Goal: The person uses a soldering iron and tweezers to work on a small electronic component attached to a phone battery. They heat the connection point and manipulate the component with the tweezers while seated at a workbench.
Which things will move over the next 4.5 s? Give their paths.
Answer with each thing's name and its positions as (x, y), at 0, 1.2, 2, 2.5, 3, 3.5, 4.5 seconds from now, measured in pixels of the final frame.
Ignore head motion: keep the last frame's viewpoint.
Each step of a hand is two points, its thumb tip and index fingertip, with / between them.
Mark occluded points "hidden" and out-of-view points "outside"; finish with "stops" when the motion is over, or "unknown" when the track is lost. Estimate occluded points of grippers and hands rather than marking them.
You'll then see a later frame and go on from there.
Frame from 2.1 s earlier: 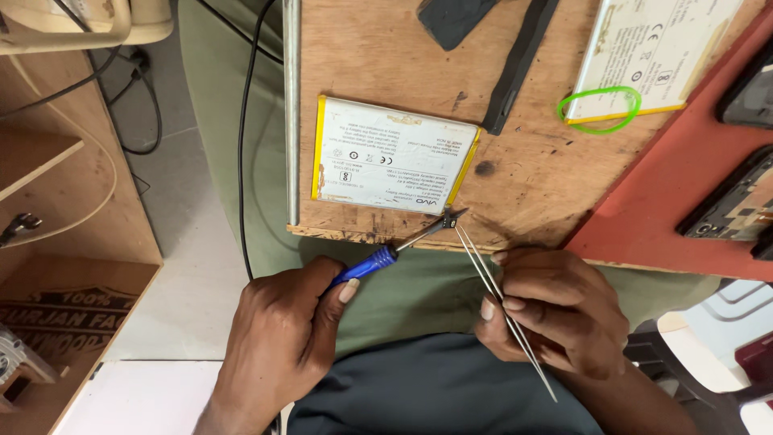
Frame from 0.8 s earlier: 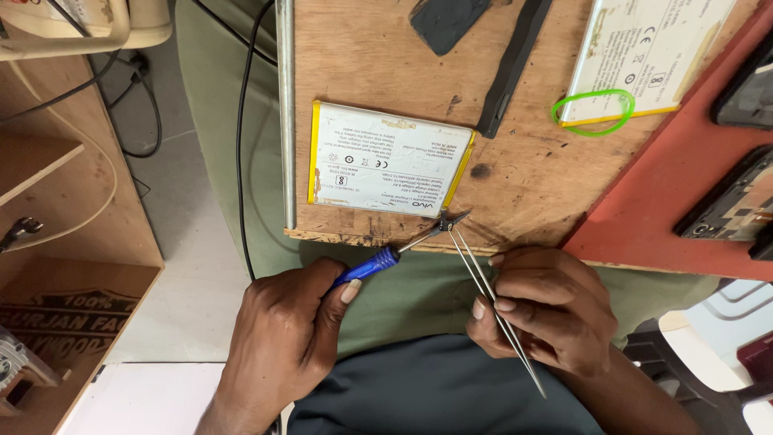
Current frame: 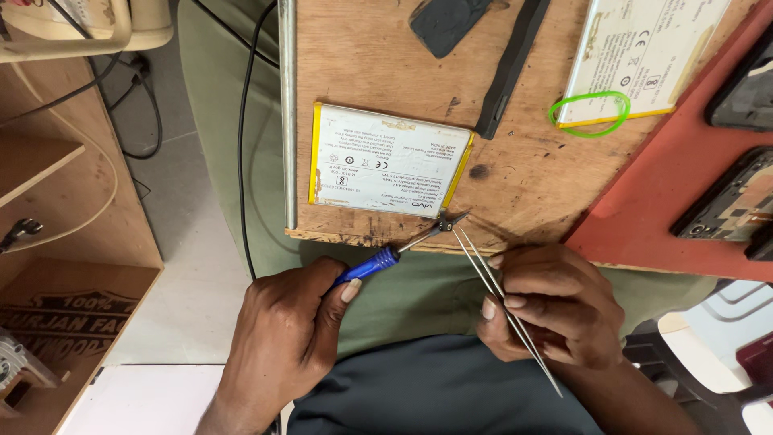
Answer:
blue-handled screwdriver: (383, 257) (406, 271) (448, 282) (437, 277) stops
long metal tweezers: (507, 309) (624, 292) (611, 278) (606, 280) (603, 280) stops
left hand: (350, 280)/(335, 289) (375, 300)/(364, 304) (431, 323)/(424, 320) (419, 316)/(411, 319) stops
right hand: (486, 288)/(523, 292) (572, 279)/(607, 272) (558, 268)/(589, 245) (555, 262)/(577, 256) (551, 268)/(577, 259) (548, 262)/(577, 257) (546, 258)/(573, 255)

